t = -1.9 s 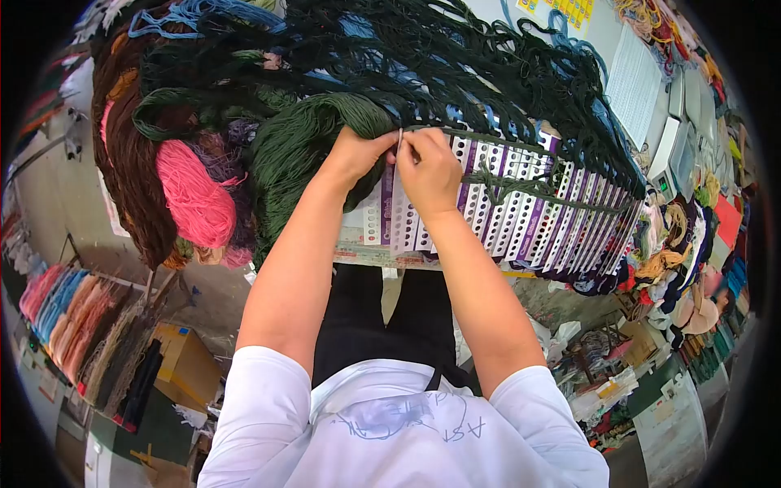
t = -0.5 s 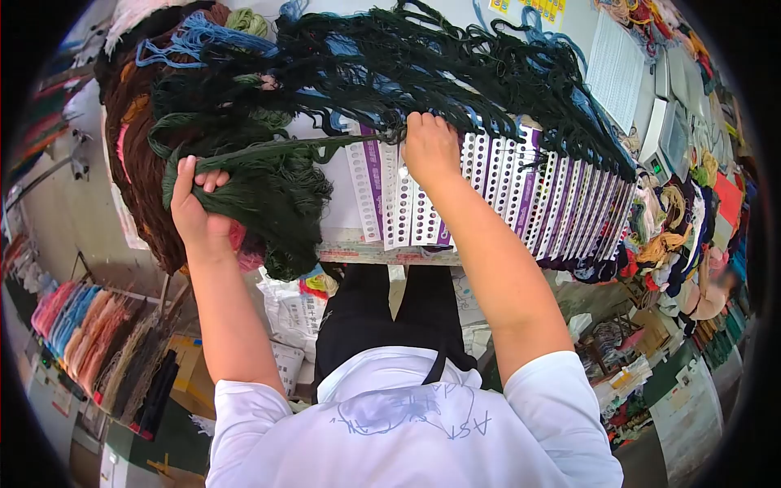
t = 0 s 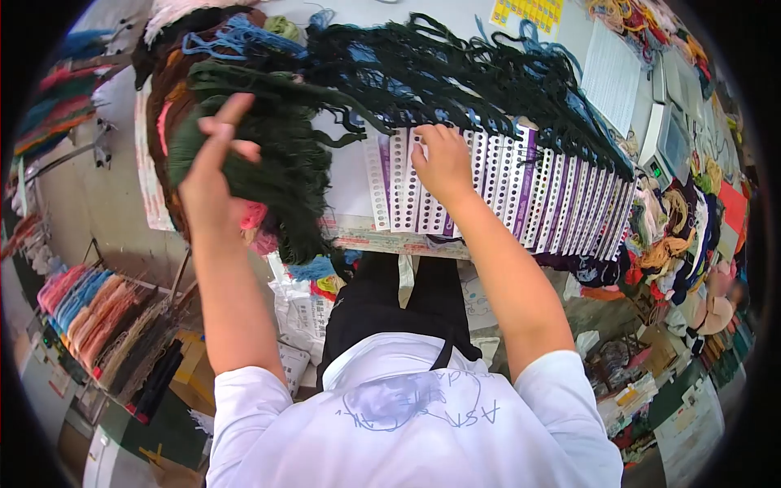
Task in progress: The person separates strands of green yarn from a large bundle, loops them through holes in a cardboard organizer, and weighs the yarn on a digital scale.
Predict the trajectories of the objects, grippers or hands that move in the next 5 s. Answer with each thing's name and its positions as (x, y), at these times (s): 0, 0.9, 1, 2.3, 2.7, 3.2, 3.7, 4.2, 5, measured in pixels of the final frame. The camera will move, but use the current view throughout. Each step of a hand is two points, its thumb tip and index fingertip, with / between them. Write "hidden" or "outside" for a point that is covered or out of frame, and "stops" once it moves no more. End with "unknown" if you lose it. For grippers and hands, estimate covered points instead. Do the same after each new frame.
large green yarn bundle: (250, 159) (269, 244) (276, 229) (340, 137) (339, 138) (342, 143) (352, 132) (270, 131) (265, 203)
green yarn strand: hidden hidden (409, 173) (508, 142) (508, 143) (432, 137) (427, 142) (351, 100) hidden
left hand: (222, 130)/(218, 125) (190, 228)/(282, 152) (193, 205)/(260, 170) (418, 135)/(417, 136) (414, 136)/(414, 137) (337, 116)/(351, 114) (400, 135)/(397, 119) (222, 102)/(220, 86) (220, 181)/(262, 113)
right hand: (421, 145)/(421, 136) (363, 224)/(367, 221) (475, 198)/(467, 195) (425, 144)/(425, 137) (428, 145)/(425, 137) (452, 147)/(452, 135) (446, 147)/(444, 134) (442, 141)/(441, 131) (341, 181)/(334, 149)

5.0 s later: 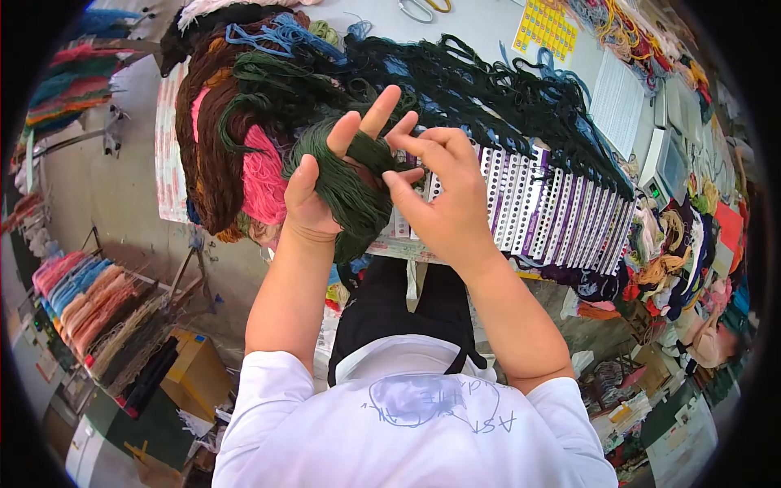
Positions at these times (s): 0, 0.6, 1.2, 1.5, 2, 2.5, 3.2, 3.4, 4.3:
large green yarn bundle: (342, 183) (315, 177) (325, 161) (380, 144) (387, 142) (383, 141) (399, 134) (402, 138) (349, 121)
green yarn strand: hidden (391, 132) (649, 304) (575, 188) (549, 170) (543, 168) (537, 166) (543, 168) (426, 108)
left hand: (295, 157)/(351, 101) (274, 141)/(366, 109) (228, 129)/(225, 119) (445, 147)/(447, 145) (457, 149)/(457, 150) (456, 145)/(455, 146) (424, 132)/(435, 128) (466, 160)/(465, 153) (326, 81)/(327, 77)
right hand: (403, 175)/(402, 145) (403, 142)/(398, 141) (697, 321)/(694, 312) (513, 160)/(508, 159) (466, 151)/(470, 152) (465, 156)/(464, 154) (487, 159)/(490, 151) (483, 163)/(487, 155) (483, 163)/(484, 149)

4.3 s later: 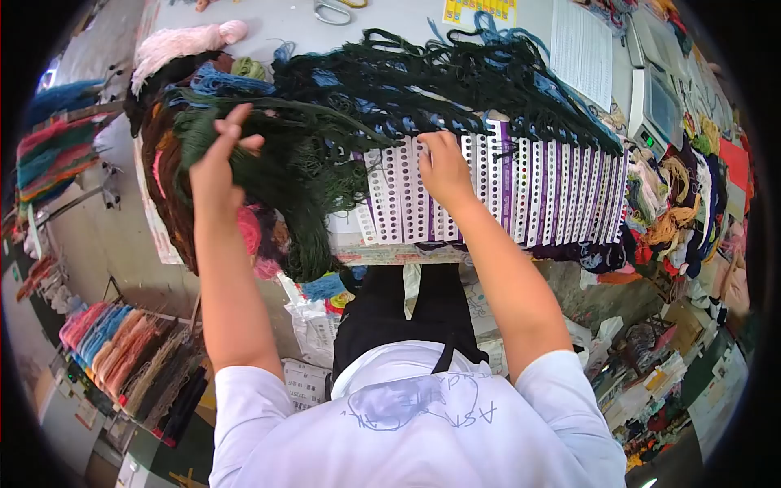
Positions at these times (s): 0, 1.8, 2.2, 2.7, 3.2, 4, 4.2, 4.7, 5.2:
large green yarn bundle: (262, 159) (240, 206) (269, 181) (339, 149) (336, 145) (337, 145) (301, 149) (273, 172) (265, 201)
green yarn strand: hidden (603, 169) (643, 183) (526, 141) (516, 138) (500, 147) (373, 134) (350, 107) hidden
left hand: (231, 129)/(230, 126) (122, 231)/(125, 234) (203, 155)/(197, 151) (413, 149)/(416, 151) (407, 138)/(407, 135) (404, 146)/(401, 134) (279, 129)/(276, 131) (235, 147)/(241, 113) (202, 214)/(293, 114)
right hand: (426, 154)/(423, 140) (659, 192)/(653, 182) (665, 194)/(656, 184) (429, 142)/(432, 144) (431, 151)/(433, 140) (444, 150)/(441, 138) (444, 145)/(442, 135) (435, 146)/(431, 134) (344, 203)/(347, 188)

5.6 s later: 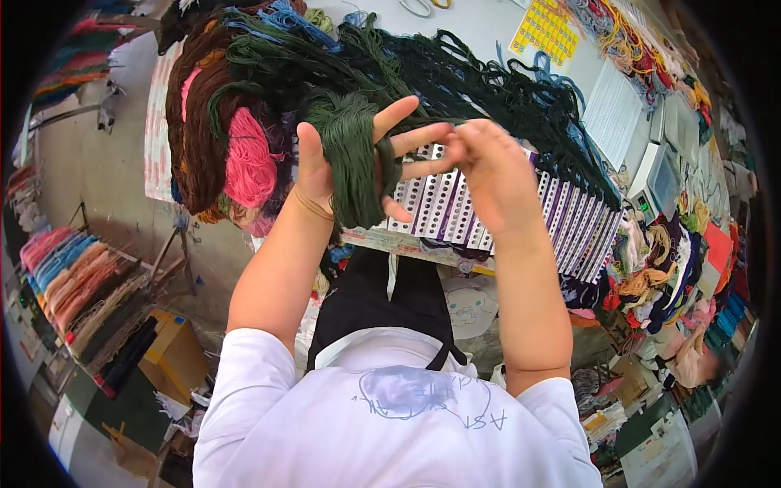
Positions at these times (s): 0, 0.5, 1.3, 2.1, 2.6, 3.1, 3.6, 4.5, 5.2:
large green yarn bundle: (348, 152) (377, 156) (407, 158) (411, 159) (327, 152) (397, 130) (396, 129) (422, 128) (342, 87)
green yarn strand: (388, 159) (498, 149) (526, 199) (476, 225) (645, 326) (571, 187) (559, 181) (556, 180) (436, 106)
left hand: (298, 117)/(416, 97) (380, 131)/(432, 139) (486, 207)/(490, 193) (477, 188)/(479, 188) (248, 107)/(260, 98) (467, 155)/(465, 152) (470, 152)/(469, 150) (480, 166)/(484, 153) (313, 24)/(317, 27)
right hand: (477, 129)/(467, 132) (548, 163)/(542, 167) (557, 169)/(540, 167) (505, 229)/(499, 238) (690, 353)/(687, 345) (491, 155)/(488, 156) (480, 162)/(479, 156) (497, 165)/(501, 155) (491, 164)/(493, 151)

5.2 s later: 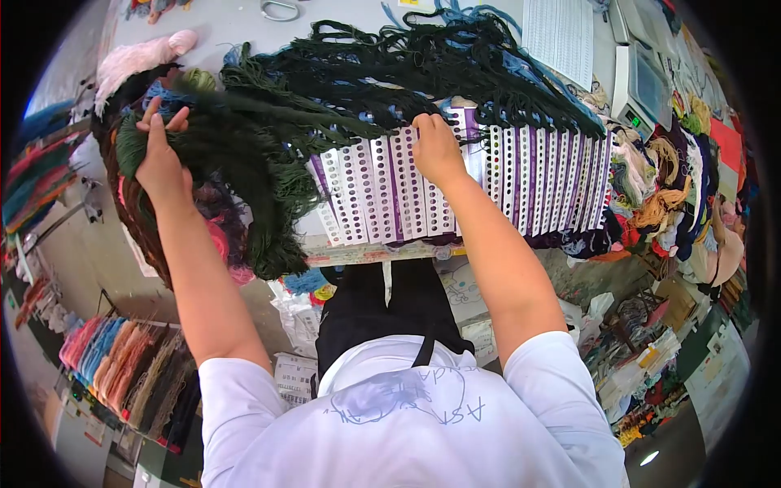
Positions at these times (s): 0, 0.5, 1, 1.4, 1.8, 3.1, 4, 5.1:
large green yarn bundle: (214, 152) (222, 259) (200, 274) (200, 247) (235, 205) (308, 143) (240, 148) (259, 229)
green yarn strand: hidden hidden hidden (431, 159) (651, 216) (423, 132) (324, 116) (339, 121)
left hand: (158, 118)/(162, 118) (160, 270)/(196, 160) (156, 281)/(187, 248) (131, 271)/(150, 252) (185, 162)/(191, 160) (324, 126)/(336, 127) (180, 113)/(180, 121) (238, 260)/(233, 246)
right hand: (422, 141)/(418, 126) (333, 197)/(335, 182) (296, 233)/(302, 219) (569, 176)/(559, 170) (678, 242)/(672, 227) (440, 143)/(438, 131) (436, 129)/(435, 124) (500, 48)/(509, 39)

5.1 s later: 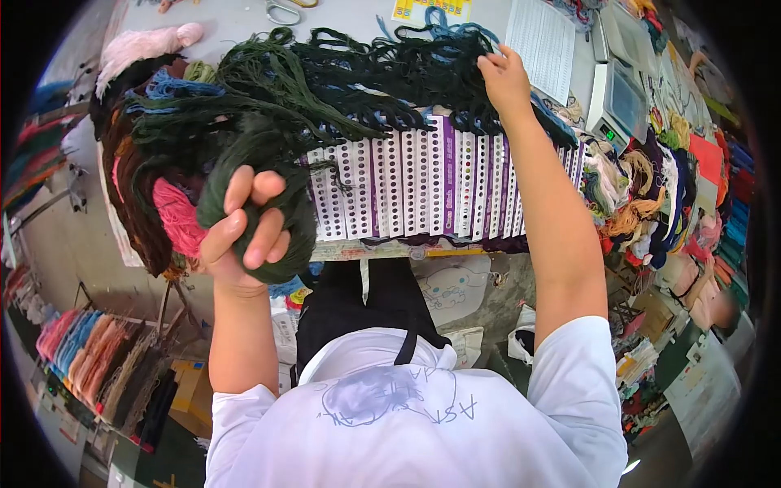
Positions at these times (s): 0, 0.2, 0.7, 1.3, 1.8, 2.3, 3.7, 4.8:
large green yarn bundle: (256, 195) (238, 230) (210, 243) (219, 228) (188, 200) (318, 137) (332, 139) (206, 209)
green yarn strand: hidden hidden hidden (325, 169) (657, 271) (515, 141) (495, 149) (329, 123)
left hand: (235, 219)/(231, 209) (207, 244)/(250, 146) (177, 265)/(228, 227) (173, 233)/(237, 208) (84, 226)/(86, 230) (401, 140)/(403, 141) (402, 141)/(402, 133) (159, 251)/(210, 139)
right hand: (479, 62)/(489, 54) (420, 130)/(419, 113) (303, 223)/(298, 216) (363, 170)/(356, 169) (712, 306)/(710, 298) (421, 133)/(423, 133) (431, 146)/(431, 133) (286, 177)/(285, 158)

